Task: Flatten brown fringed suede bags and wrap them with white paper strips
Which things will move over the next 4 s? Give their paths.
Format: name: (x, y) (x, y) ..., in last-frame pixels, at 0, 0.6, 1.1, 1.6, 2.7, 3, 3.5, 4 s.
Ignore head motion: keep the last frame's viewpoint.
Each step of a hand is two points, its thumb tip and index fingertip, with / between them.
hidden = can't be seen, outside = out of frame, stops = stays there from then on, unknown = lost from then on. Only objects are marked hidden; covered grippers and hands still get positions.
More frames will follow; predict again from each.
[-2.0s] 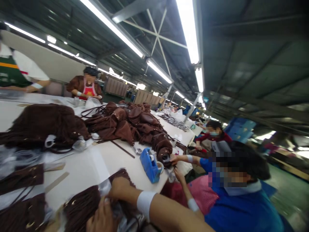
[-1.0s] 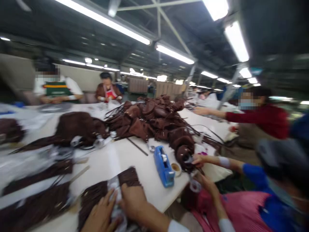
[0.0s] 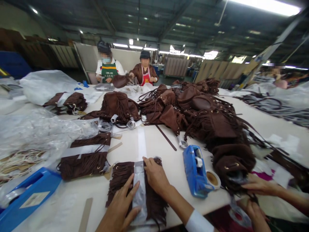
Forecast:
brown fringed suede bag with white paper band: (138, 191) (138, 191) (140, 193) (139, 183) (140, 179) (140, 181) (141, 185) (140, 184)
left hand: (134, 205)/(138, 184) (136, 182)/(132, 172) (129, 177)/(129, 165) (131, 162)/(131, 163) (132, 160)/(130, 166) (136, 160)/(133, 165) (138, 160)/(134, 166) (147, 182)/(144, 162)
right hand: (148, 169)/(143, 159) (150, 190)/(147, 179) (155, 179)/(151, 169) (147, 164)/(141, 159) (145, 163)/(144, 164) (144, 157)/(140, 154) (139, 165)/(142, 165) (146, 163)/(145, 155)

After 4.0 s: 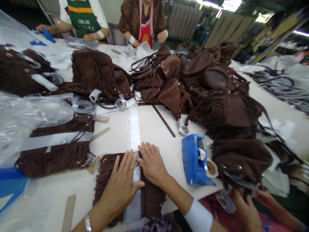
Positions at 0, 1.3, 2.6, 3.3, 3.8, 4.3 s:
brown fringed suede bag with white paper band: (130, 186) (130, 199) (137, 192) (132, 187) (130, 184) (129, 182)
left hand: (140, 180)/(137, 158) (125, 207)/(120, 187) (153, 203)/(158, 190) (96, 196)/(96, 185) unknown
right hand: (139, 159)/(138, 147) (146, 213)/(152, 190) (178, 183)/(174, 179) (154, 184)/(162, 167) unknown

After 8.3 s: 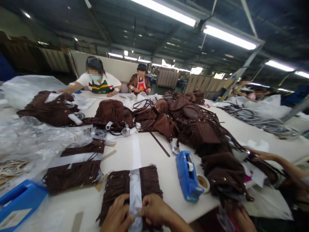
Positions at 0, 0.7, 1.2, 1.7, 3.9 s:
brown fringed suede bag with white paper band: (134, 195) (135, 207) (131, 192) (133, 201) (83, 153)
right hand: (142, 218)/(141, 217) (136, 208)/(135, 203) outside/(129, 227) (158, 193)/(163, 183) (109, 154)/(105, 154)

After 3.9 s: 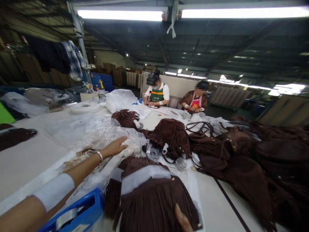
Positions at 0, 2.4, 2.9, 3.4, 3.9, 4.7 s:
brown fringed suede bag with white paper band: (152, 197) (145, 200) stops
brown fringed suede bag: (171, 137) (251, 188) hidden outside outside outside
right hand: (175, 208)/(164, 194) outside/(267, 180) unknown

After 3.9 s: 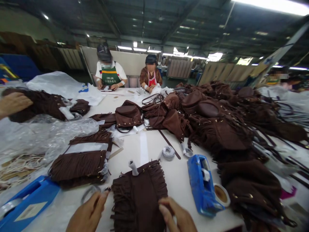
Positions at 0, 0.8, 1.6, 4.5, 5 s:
brown fringed suede bag: (133, 215) (142, 204) (135, 197) (131, 187) (133, 186)
left hand: (113, 192)/(112, 199) (122, 191)/(122, 185) (102, 221)/(117, 200) unknown

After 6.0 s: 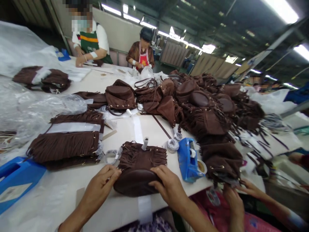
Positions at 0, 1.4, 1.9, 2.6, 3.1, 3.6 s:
brown fringed suede bag: (140, 169) (142, 174) (141, 176) (142, 179) (143, 175) (144, 175)
left hand: (120, 174)/(120, 177) (126, 182)/(126, 176) (125, 185)/(121, 174) (138, 186)/(132, 179) (144, 194)/(141, 184) unknown
right hand: (152, 183)/(149, 174) (161, 189)/(154, 181) (151, 181)/(146, 177) (150, 170)/(148, 167) (151, 175)/(147, 174) (148, 205)/(140, 193)

